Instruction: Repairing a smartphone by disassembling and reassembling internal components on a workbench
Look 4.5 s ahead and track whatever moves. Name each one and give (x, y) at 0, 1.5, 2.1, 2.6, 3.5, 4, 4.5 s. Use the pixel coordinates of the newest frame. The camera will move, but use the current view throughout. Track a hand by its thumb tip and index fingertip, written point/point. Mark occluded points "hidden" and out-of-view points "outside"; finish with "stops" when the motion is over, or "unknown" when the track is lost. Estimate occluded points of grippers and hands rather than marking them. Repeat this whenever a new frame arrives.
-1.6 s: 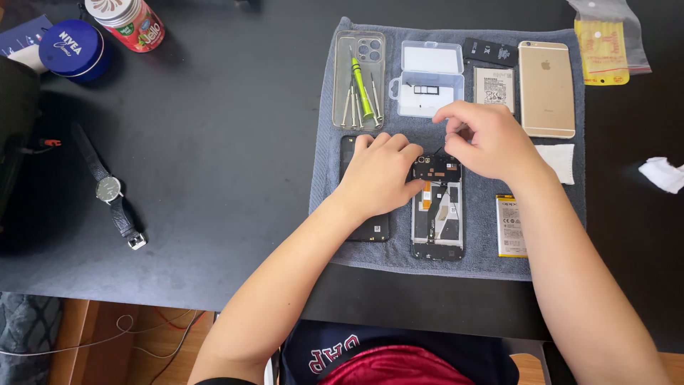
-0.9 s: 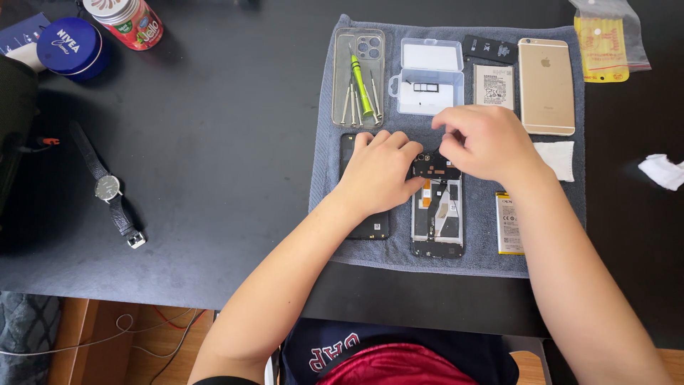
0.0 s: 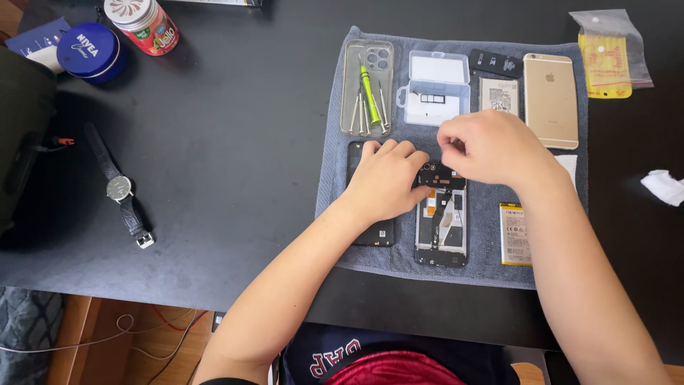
right hand: (447, 141)/(454, 155) (450, 143)/(445, 150) (451, 146)/(451, 155) (450, 150)/(456, 156) (449, 140)/(455, 152) (455, 148)/(437, 143) (452, 145)/(437, 144)

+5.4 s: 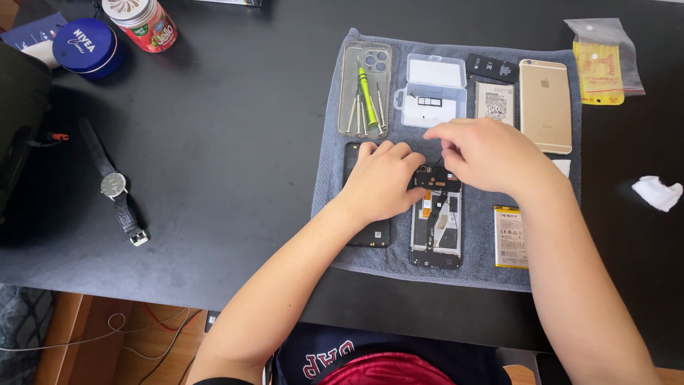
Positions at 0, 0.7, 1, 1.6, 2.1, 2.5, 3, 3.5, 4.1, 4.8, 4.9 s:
small thin metal screwdriver: (444, 155) (444, 154) (464, 141) (475, 134) (495, 130) (508, 121) (508, 125) (507, 126) (495, 131) (445, 152) (444, 153)
left hand: (419, 192)/(419, 164) (419, 192)/(419, 164) (427, 188)/(420, 162) (429, 158)/(449, 146) (439, 167)/(443, 149) (431, 159)/(439, 150) (425, 152)/(448, 150) (424, 150)/(442, 151) (434, 156)/(445, 153) (425, 176)/(427, 159) (425, 176)/(427, 157)
right hand: (451, 150)/(453, 158) (450, 149)/(448, 156) (468, 138)/(448, 125) (487, 134)/(463, 118) (502, 128)/(479, 116) (515, 121)/(492, 107) (521, 122)/(497, 105) (515, 123)/(494, 107) (504, 129)/(484, 116) (454, 146)/(449, 151) (453, 146)/(449, 151)

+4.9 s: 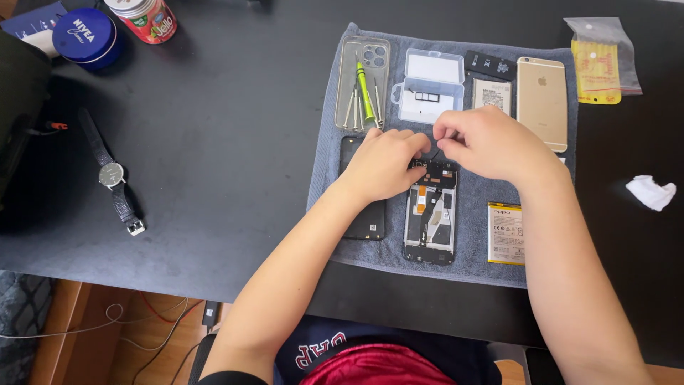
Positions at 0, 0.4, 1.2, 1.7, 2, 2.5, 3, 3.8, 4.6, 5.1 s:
small thin metal screwdriver: (439, 150) (438, 150) (440, 150) (438, 150) (430, 151) (434, 147) (437, 153) (497, 123) (522, 111) (529, 109)
left hand: (420, 172)/(423, 154) (420, 173)/(423, 156) (422, 170)/(424, 156) (422, 170)/(422, 157) (419, 171)/(422, 155) (420, 172)/(421, 157) (420, 165)/(421, 161) (431, 154)/(440, 151) (432, 170)/(445, 149) (422, 89)/(433, 83)
right hand: (448, 142)/(444, 147) (447, 146)/(441, 150) (447, 144)/(443, 149) (445, 146)/(441, 152) (441, 145)/(446, 157) (443, 150)/(443, 156) (445, 148)/(443, 154) (509, 120)/(497, 119) (532, 112)/(525, 109) (537, 107)/(531, 103)

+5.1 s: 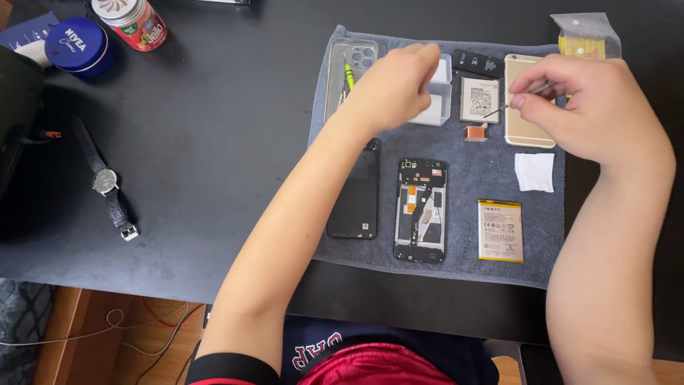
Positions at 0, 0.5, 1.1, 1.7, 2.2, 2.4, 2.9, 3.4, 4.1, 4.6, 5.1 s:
small thin metal screwdriver: (512, 104) (506, 105) (502, 103) (437, 149) (427, 163) (416, 167) (419, 150) (417, 150) (413, 152) stops
left hand: (408, 87)/(418, 81) (422, 75)/(437, 72) (419, 81)/(428, 75) (410, 188)/(404, 157) (407, 191)/(410, 157) (401, 195)/(405, 163) stops
right hand: (520, 102)/(514, 98) (513, 104)/(505, 99) (508, 102)/(501, 97) (439, 142)/(436, 152) (430, 162)/(421, 160) (419, 165)/(417, 173) (424, 144)/(422, 141) (422, 145)/(420, 140) (418, 143)/(415, 150) (418, 142)/(407, 142) (420, 147)/(410, 151)

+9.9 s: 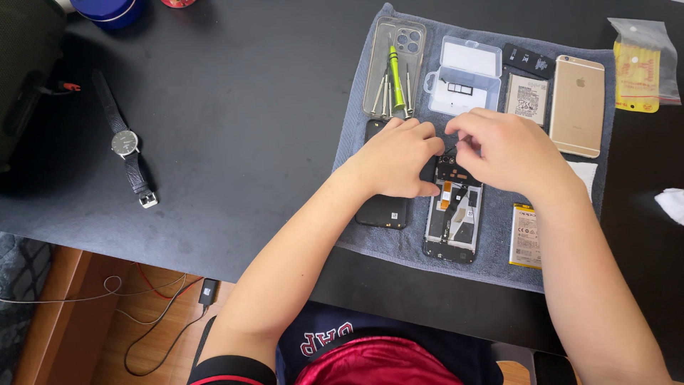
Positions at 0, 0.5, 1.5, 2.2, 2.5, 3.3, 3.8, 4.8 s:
small thin metal screwdriver: (455, 147) (496, 133) (504, 153) (509, 150) (508, 151) (509, 149) (514, 150) (485, 170)
left hand: (436, 193)/(435, 156) (441, 165)/(434, 154) (437, 144)/(460, 147) (441, 156)/(453, 151) (443, 149)/(452, 148) (471, 94)/(491, 77) (467, 83)/(479, 84) (434, 175)/(440, 160)
right hand: (467, 145)/(450, 135) (505, 131)/(492, 125) (507, 154)/(501, 150) (511, 147)/(507, 147) (511, 147)/(508, 147) (513, 150)/(507, 147) (518, 150)/(511, 147) (485, 166)/(487, 162)

